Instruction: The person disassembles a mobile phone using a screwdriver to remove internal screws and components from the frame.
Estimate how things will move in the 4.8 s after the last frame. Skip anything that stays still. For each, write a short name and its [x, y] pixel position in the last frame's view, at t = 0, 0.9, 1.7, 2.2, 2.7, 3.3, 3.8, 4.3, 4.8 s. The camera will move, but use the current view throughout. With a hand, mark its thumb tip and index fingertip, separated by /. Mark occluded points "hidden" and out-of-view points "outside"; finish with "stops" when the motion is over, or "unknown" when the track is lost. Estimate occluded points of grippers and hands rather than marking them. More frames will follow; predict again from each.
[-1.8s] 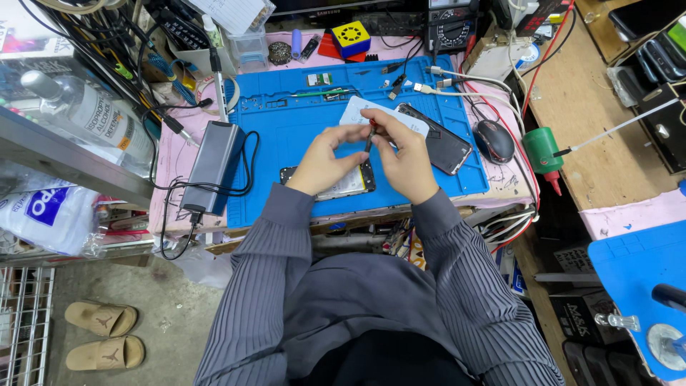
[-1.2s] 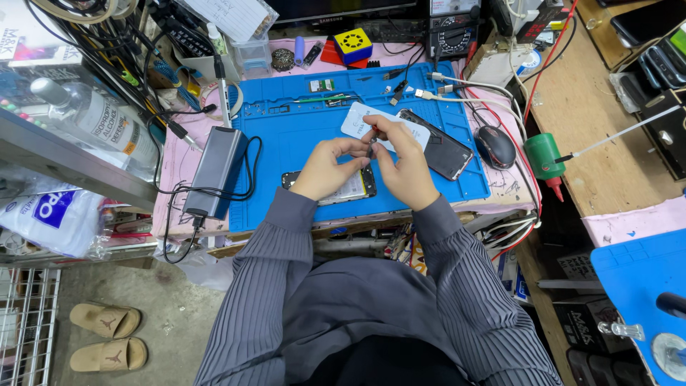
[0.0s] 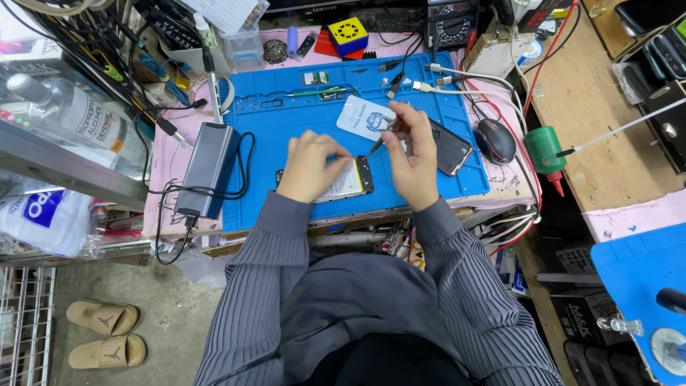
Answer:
left hand: [347, 163]/[347, 160] [369, 155]/[370, 143] [370, 154]/[358, 147] [373, 156]/[366, 139] [368, 159]/[366, 140] [371, 160]/[368, 150] [363, 164]/[359, 156] [326, 147]/[330, 142] [364, 162]/[368, 146]
right hand: [383, 136]/[390, 106] [373, 142]/[363, 111] [371, 143]/[365, 117] [374, 141]/[368, 111] [377, 146]/[367, 117] [373, 148]/[365, 117] [380, 138]/[383, 108] [387, 143]/[391, 111] [369, 152]/[361, 126]

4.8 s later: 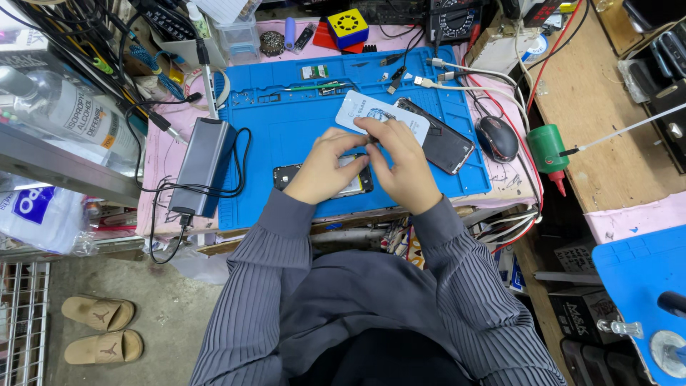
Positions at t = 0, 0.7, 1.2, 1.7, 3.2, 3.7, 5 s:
left hand: [365, 160]/[369, 144] [374, 156]/[373, 141] [374, 154]/[371, 142] [370, 155]/[367, 141] [328, 144]/[334, 139] [343, 149]/[347, 142] [371, 147]/[358, 146]
right hand: [370, 151]/[362, 124] [383, 142]/[376, 109] [380, 140]/[370, 111] [372, 138]/[373, 116] [381, 133]/[396, 101] [369, 139]/[372, 109] [367, 133]/[370, 109]

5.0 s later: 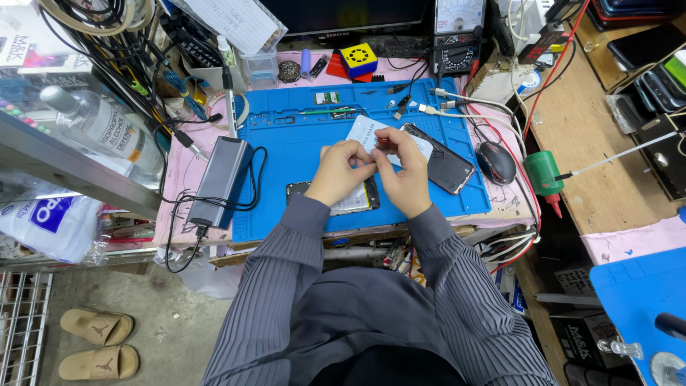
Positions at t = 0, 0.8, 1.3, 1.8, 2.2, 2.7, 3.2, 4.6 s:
small precision screwdriver with red cap: [377, 152] [383, 148] [381, 151] [389, 144] [390, 146] [390, 146] [387, 147] [372, 148]
left hand: [379, 168]/[366, 167] [376, 165]/[376, 154] [375, 167]/[378, 154] [359, 167]/[358, 164] [357, 179]/[347, 160] [364, 196]/[346, 170] [365, 195]/[348, 168] [364, 193]/[357, 168]
right hand: [376, 154]/[379, 132] [383, 155]/[384, 126] [383, 155]/[386, 126] [397, 142]/[418, 112] [393, 145]/[412, 115] [393, 147]/[413, 120] [387, 150]/[399, 125] [369, 151]/[368, 129]

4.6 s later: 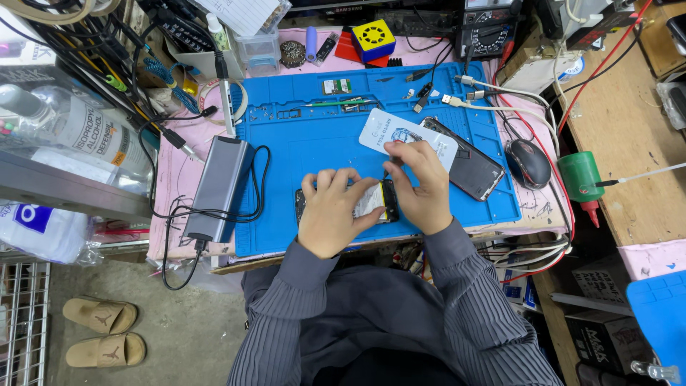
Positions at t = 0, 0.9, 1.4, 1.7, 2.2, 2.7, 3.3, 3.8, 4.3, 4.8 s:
small precision screwdriver with red cap: [392, 164] [388, 159] [385, 163] [383, 162] [386, 158] [386, 158] [409, 157] [422, 192] [409, 209] [390, 207]
left hand: [381, 211]/[373, 183] [383, 174]/[385, 158] [382, 179]/[380, 162] [385, 174]/[377, 162] [387, 174]/[377, 162] [386, 175]/[382, 159] [377, 173]/[374, 158] [376, 177]/[370, 178] [356, 170]/[355, 170] [373, 217]/[377, 206]
right hand: [388, 166]/[389, 145] [391, 167]/[384, 141] [387, 171]/[377, 147] [383, 169]/[380, 146] [391, 168]/[388, 139] [387, 169]/[385, 137] [413, 161]/[424, 130] [423, 197]/[442, 165] [413, 210]/[422, 182] [387, 217]/[384, 191]

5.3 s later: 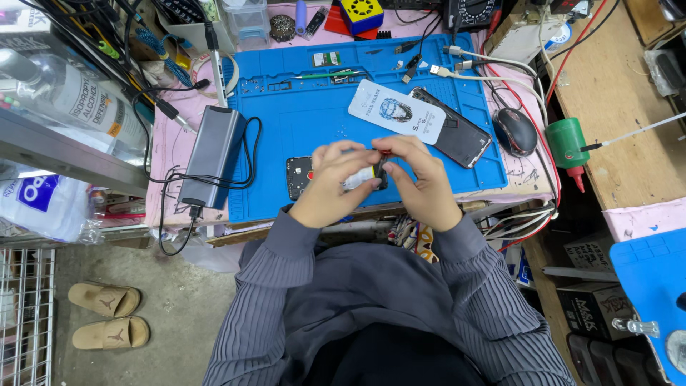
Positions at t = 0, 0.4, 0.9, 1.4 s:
left hand: [372, 186]/[375, 165] [390, 177]/[380, 166] [389, 182]/[383, 167] [388, 183]/[386, 164]
right hand: [386, 167]/[377, 143] [386, 170]/[384, 147] [390, 166]/[389, 141] [396, 166]/[392, 139]

